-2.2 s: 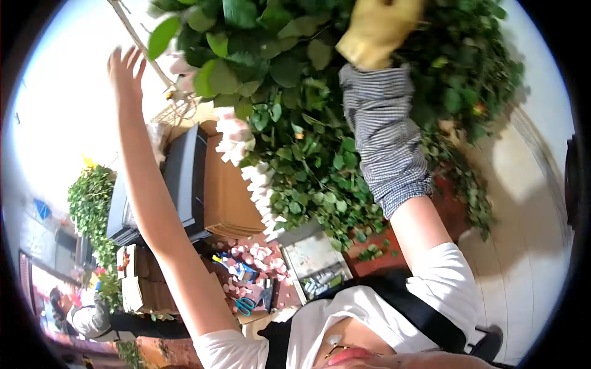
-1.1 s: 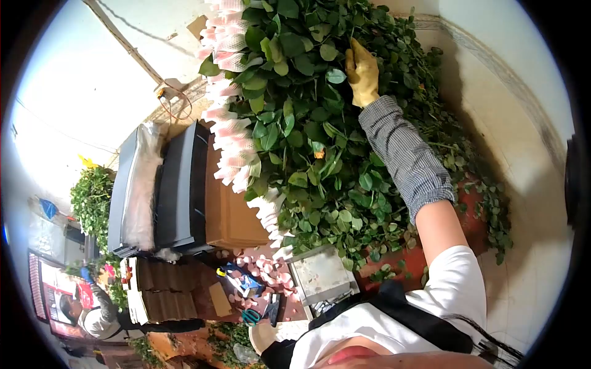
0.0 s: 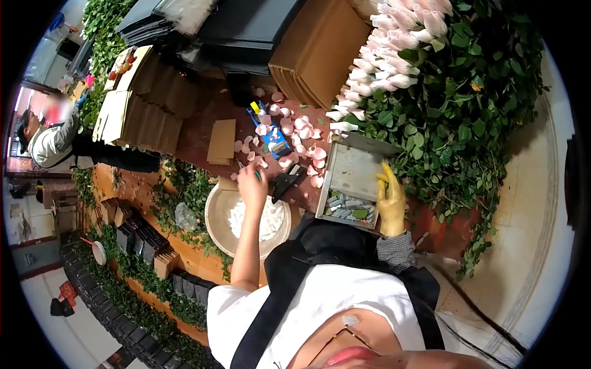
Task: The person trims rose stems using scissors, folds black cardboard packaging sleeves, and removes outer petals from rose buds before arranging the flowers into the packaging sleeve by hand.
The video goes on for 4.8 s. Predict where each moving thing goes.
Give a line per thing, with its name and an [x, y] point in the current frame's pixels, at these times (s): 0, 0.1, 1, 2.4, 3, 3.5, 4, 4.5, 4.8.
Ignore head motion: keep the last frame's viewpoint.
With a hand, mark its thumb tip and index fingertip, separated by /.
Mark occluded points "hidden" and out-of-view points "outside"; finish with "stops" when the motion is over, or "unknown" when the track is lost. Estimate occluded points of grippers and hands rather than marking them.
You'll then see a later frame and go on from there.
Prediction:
teal-handled scissors: [258, 174] [247, 172] [334, 186] [457, 175] [470, 126] [542, 126] [520, 94] [527, 86] [514, 105]
left hand: [262, 169]/[255, 165] [257, 177]/[240, 171] [348, 199]/[327, 178] [380, 179]/[377, 174] [379, 179]/[376, 175] [378, 179]/[374, 175] [373, 178]/[369, 175] [378, 179]/[375, 175] [378, 179]/[374, 175]
right hand: [380, 182]/[385, 165] [382, 181]/[386, 165] [385, 190]/[392, 172] [469, 180]/[455, 160] [486, 136]/[470, 114] [549, 141]/[550, 118] [532, 108]/[523, 85] [539, 101]/[529, 71] [526, 115]/[517, 92]

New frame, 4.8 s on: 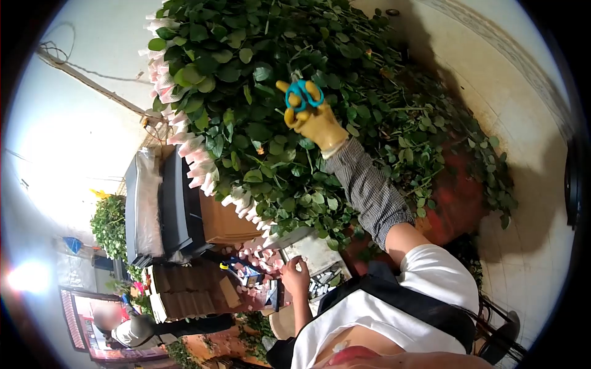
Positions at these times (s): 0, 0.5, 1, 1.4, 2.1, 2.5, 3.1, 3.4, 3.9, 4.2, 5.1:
teal-handled scissors: [301, 92] [248, 34] [282, 129] [314, 228] [261, 305] [259, 303] stops
black corrugated packaging sleeve: hidden hidden hidden hidden hidden hidden [126, 227] [124, 240] [158, 266] [229, 284] [284, 257]
left hand: [301, 260]/[300, 259] [301, 261]/[300, 260] [301, 261]/[300, 259] [286, 261]/[287, 251] [259, 305]/[248, 304] [246, 294]/[235, 294] [140, 256]/[135, 249] [127, 273]/[125, 270] [245, 281]/[239, 273] [163, 277]/[177, 260] [300, 275]/[291, 267]
right hand: [312, 81]/[283, 87] [244, 41]/[261, 30] [281, 138]/[289, 113] [318, 238]/[315, 222] [278, 278]/[267, 265] [277, 280]/[274, 267] [279, 278]/[273, 266] [282, 275]/[275, 265] [172, 257]/[199, 255] [246, 332]/[228, 330] [307, 251]/[301, 244]

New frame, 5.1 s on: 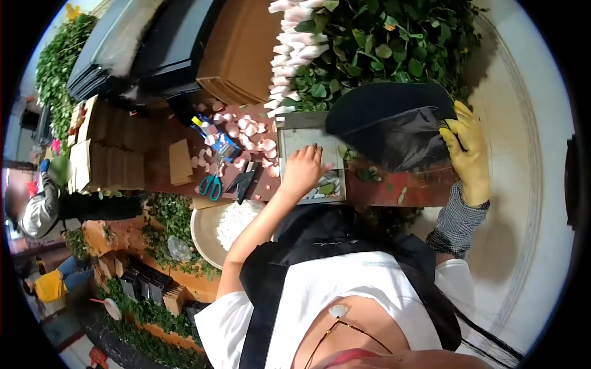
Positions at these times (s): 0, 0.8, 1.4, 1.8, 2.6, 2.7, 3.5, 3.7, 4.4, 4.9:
black corrugated packaging sleeve: [390, 125] [317, 165] [316, 168] [313, 158] [314, 167] [318, 167] [319, 170] [318, 169] [316, 165] [316, 165]
small brown cardboard piece: hidden hidden hidden hidden [176, 160] [176, 160] [291, 177] [302, 165] [310, 157] [306, 161]
left hand: [329, 163]/[319, 149] [284, 165]/[280, 164] [306, 181]/[307, 155] [307, 184]/[308, 155] [272, 176]/[271, 166] [215, 169]/[212, 163] [285, 176]/[290, 181] [296, 165]/[291, 168] [310, 178]/[306, 173] [310, 178]/[306, 173]
right hand: [443, 130]/[448, 122] [321, 160]/[318, 157] [306, 144]/[302, 132] [327, 202]/[322, 186] [324, 178]/[308, 152] [324, 178]/[307, 152] [322, 167]/[309, 152] [323, 175]/[314, 156] [315, 173]/[304, 159] [374, 154]/[374, 135]

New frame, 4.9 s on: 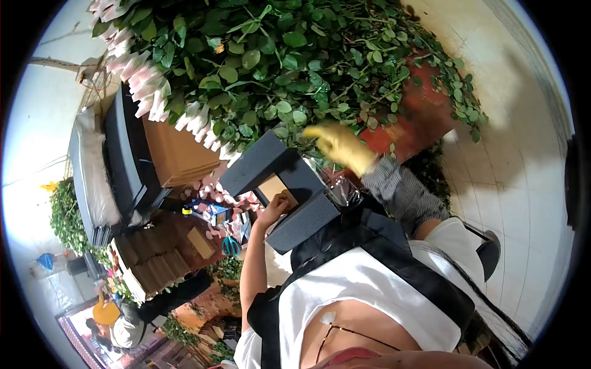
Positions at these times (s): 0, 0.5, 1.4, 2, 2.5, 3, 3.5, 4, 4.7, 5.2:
pink rose with leafy stem: hidden [287, 116] [305, 174] [315, 171] [313, 170] [312, 174] hidden hidden hidden hidden
pink rose with leafy stem: hidden hidden hidden hidden hidden [282, 100] [308, 174] [316, 174] [309, 176] hidden
left hand: [289, 201]/[286, 197] [289, 201]/[286, 196] [277, 189]/[291, 191] [295, 205]/[290, 195] [293, 207]/[288, 199] [294, 206]/[288, 199] [289, 208]/[284, 197] [286, 210]/[285, 197] [285, 206]/[284, 196] [289, 196]/[283, 186]
right hand: [317, 153]/[306, 135] [314, 95]/[306, 84] [336, 160]/[324, 162] [333, 137]/[322, 120] [332, 124]/[322, 108] [329, 82]/[323, 74] [345, 158]/[338, 154] [346, 158]/[339, 144] [328, 95]/[322, 87] [334, 114]/[325, 101]

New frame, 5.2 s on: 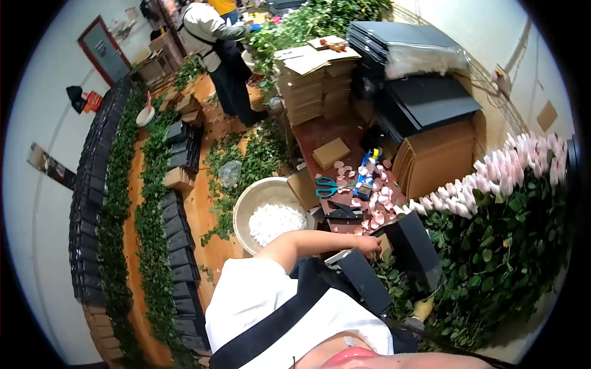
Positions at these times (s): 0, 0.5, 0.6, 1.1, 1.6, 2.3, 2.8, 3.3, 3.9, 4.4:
pink rose with leafy stem: hidden [453, 282] [411, 276] [393, 276] [384, 275] hidden hidden hidden hidden hidden
pink rose with leafy stem: hidden hidden hidden hidden hidden [397, 294] [392, 292] [392, 294] [385, 286] [387, 286]
left hand: [369, 259]/[378, 254] [369, 260]/[378, 254] [369, 261]/[377, 256] [370, 258]/[379, 252] [365, 255]/[370, 247] [370, 257]/[378, 253] [368, 259]/[377, 260] [368, 262]/[379, 257] [369, 256]/[380, 255] [375, 258]/[388, 247]
right hand: [422, 301]/[432, 294] [452, 310]/[457, 301] [428, 308]/[429, 294] [396, 307]/[399, 298] [397, 307]/[402, 297] [402, 309]/[403, 304] [401, 320]/[402, 312] [386, 311]/[391, 308] [417, 300]/[423, 296] [444, 307]/[449, 305]

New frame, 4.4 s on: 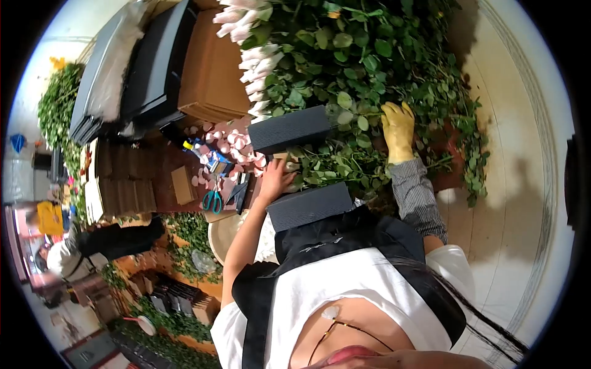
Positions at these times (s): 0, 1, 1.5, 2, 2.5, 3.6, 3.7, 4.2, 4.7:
pink rose with leafy stem: [349, 113] [334, 154] [333, 161] [333, 165] hidden hidden hidden hidden hidden
pink rose with leafy stem: hidden hidden hidden hidden [318, 92] [318, 149] [316, 147] [317, 142] hidden
left hand: [295, 175]/[288, 157] [292, 184]/[289, 164] [291, 181]/[288, 165] [291, 181]/[288, 165] [293, 181]/[288, 164] [299, 176]/[295, 159] [301, 171]/[297, 156] [255, 214]/[254, 211] [293, 285]/[293, 280]
right hand: [384, 114]/[385, 107] [387, 155]/[383, 151] [379, 148]/[380, 139] [379, 128]/[380, 125] [403, 97]/[395, 81] [362, 163]/[362, 146] [362, 165]/[361, 148] [365, 162]/[364, 145] [367, 198]/[373, 182]

